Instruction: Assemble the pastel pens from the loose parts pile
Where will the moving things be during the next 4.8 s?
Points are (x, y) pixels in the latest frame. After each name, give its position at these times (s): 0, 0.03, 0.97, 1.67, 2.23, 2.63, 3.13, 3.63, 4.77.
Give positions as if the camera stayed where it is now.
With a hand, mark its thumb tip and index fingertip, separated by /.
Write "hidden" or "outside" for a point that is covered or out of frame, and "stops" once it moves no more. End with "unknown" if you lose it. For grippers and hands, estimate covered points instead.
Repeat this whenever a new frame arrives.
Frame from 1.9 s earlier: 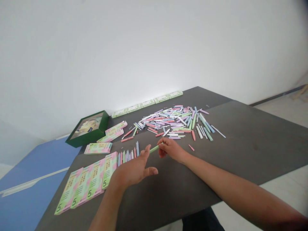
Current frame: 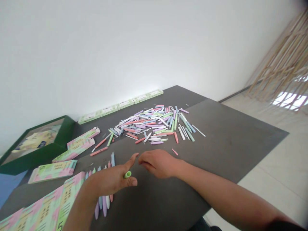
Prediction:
light green pen barrel: (128, 175) (127, 174) (131, 175) (133, 174) (135, 173) (136, 174) (137, 174) (138, 174) (123, 169)
white ink refill: hidden hidden (162, 134) (149, 150) (142, 162) (137, 169) (136, 173) (136, 173) (129, 162)
left hand: (139, 178)/(136, 154) (138, 178)/(136, 154) (138, 185)/(138, 157) unknown
right hand: (146, 162)/(142, 161) (148, 158)/(145, 157) (169, 134)/(169, 133) (163, 141)/(162, 142) (157, 150)/(156, 155) (153, 160)/(151, 164) (150, 170)/(147, 172) (138, 178)/(124, 166) (182, 120)/(181, 122)

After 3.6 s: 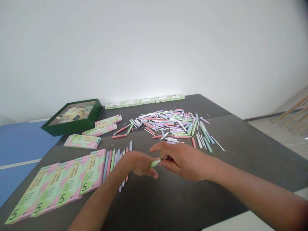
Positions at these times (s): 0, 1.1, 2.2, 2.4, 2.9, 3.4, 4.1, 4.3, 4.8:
light green pen barrel: (154, 164) (142, 156) (147, 158) (148, 158) (147, 157) stops
white ink refill: (161, 160) (148, 152) (154, 154) (155, 154) (154, 153) stops
light green tapered pen tip section: hidden hidden (184, 136) (172, 148) (189, 141) (186, 145) (181, 139) (175, 154) (172, 152)
left hand: (156, 179)/(156, 171) (150, 163)/(150, 149) unknown
right hand: (163, 165)/(152, 151) (202, 128)/(200, 129) (189, 137)/(183, 135) (181, 147)/(171, 144) (189, 140)/(184, 140) (190, 143)/(183, 142) (184, 144)/(180, 142) (179, 153)/(175, 152) (173, 154)/(171, 153)

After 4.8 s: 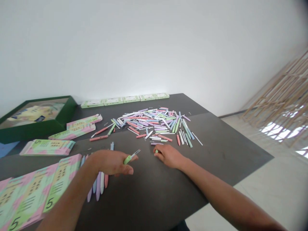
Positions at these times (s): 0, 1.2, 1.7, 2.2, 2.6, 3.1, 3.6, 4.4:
light green pen barrel: (128, 159) (131, 160) (132, 160) (133, 162) (134, 163) (135, 163) stops
light green tapered pen tip section: (156, 151) (151, 142) (143, 150) (141, 154) (141, 154) (141, 157) stops
left hand: (134, 172)/(136, 158) (134, 174)/(132, 172) (134, 173)/(126, 177) (135, 176)/(130, 176) (137, 176)/(132, 177) (137, 178)/(132, 177) (138, 179)/(133, 179) (139, 181)/(134, 181)
right hand: (157, 154)/(155, 153) (151, 141)/(149, 141) (141, 154)/(139, 151) (139, 158)/(136, 156) (135, 162)/(136, 154) (143, 158)/(144, 156) (142, 162)/(145, 155) (144, 160)/(146, 158)

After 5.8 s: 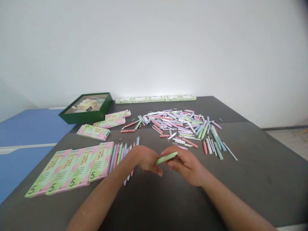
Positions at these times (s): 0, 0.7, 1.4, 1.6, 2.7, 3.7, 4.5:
light green pen barrel: (159, 161) (158, 156) (161, 153) (161, 154) (173, 140) (180, 129) (189, 140)
light green tapered pen tip section: (169, 156) (167, 150) (176, 142) (177, 141) (184, 133) (182, 146) (183, 155)
left hand: (162, 177)/(158, 173) (162, 170)/(160, 160) (159, 165)/(161, 147) (158, 166)/(159, 145) (163, 168)/(163, 150) (159, 172)/(165, 163) (158, 176)/(165, 169)
right hand: (168, 163)/(163, 157) (174, 144)/(169, 146) (184, 135)/(177, 138) (182, 138)/(175, 139) (178, 137)/(175, 136) (183, 135)/(176, 130) (193, 128)/(192, 141)

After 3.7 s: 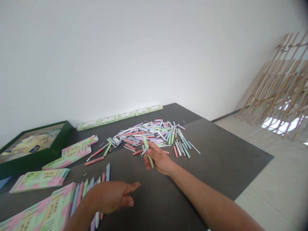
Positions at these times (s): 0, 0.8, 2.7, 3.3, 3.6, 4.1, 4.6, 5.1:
light green pen barrel: (146, 145) (157, 153) (132, 183) (127, 182) stops
light green tapered pen tip section: (151, 161) (157, 169) hidden (136, 176) (131, 177) (129, 179) (130, 178) (132, 175)
left hand: (131, 201)/(140, 186) (131, 207)/(142, 192) (134, 195)/(136, 188) (130, 196)/(136, 172) (126, 198)/(134, 177) (127, 199)/(135, 176) (126, 198)/(133, 177) (125, 198)/(132, 179)
right hand: (148, 150)/(143, 147) (158, 140)/(159, 153) (135, 186)/(131, 177) (142, 167)/(149, 177) (141, 171)/(144, 174) (141, 170)/(142, 171) (143, 168)/(144, 174) (142, 170)/(139, 167)

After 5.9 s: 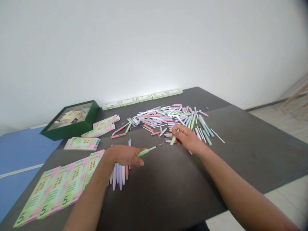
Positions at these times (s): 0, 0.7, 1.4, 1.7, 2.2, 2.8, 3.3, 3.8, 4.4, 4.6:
light green pen barrel: (143, 153) (144, 153) (145, 154) (147, 156) (150, 155) (152, 154) (151, 155) stops
light green tapered pen tip section: (174, 139) (166, 159) stops
left hand: (144, 165)/(145, 162) (145, 166)/(143, 164) (146, 167)/(145, 165) (147, 169)/(147, 166) (149, 169)/(152, 161) (151, 168)/(153, 163) (150, 167)/(150, 167) (150, 168)/(149, 166) stops
right hand: (173, 133)/(173, 136) (165, 142)/(162, 143) (160, 151)/(158, 151) (158, 153)/(156, 154) (158, 152)/(159, 155) (158, 150)/(163, 157) (160, 151)/(161, 154) (163, 153)/(158, 147) (161, 151)/(162, 154) (161, 152)/(160, 153)

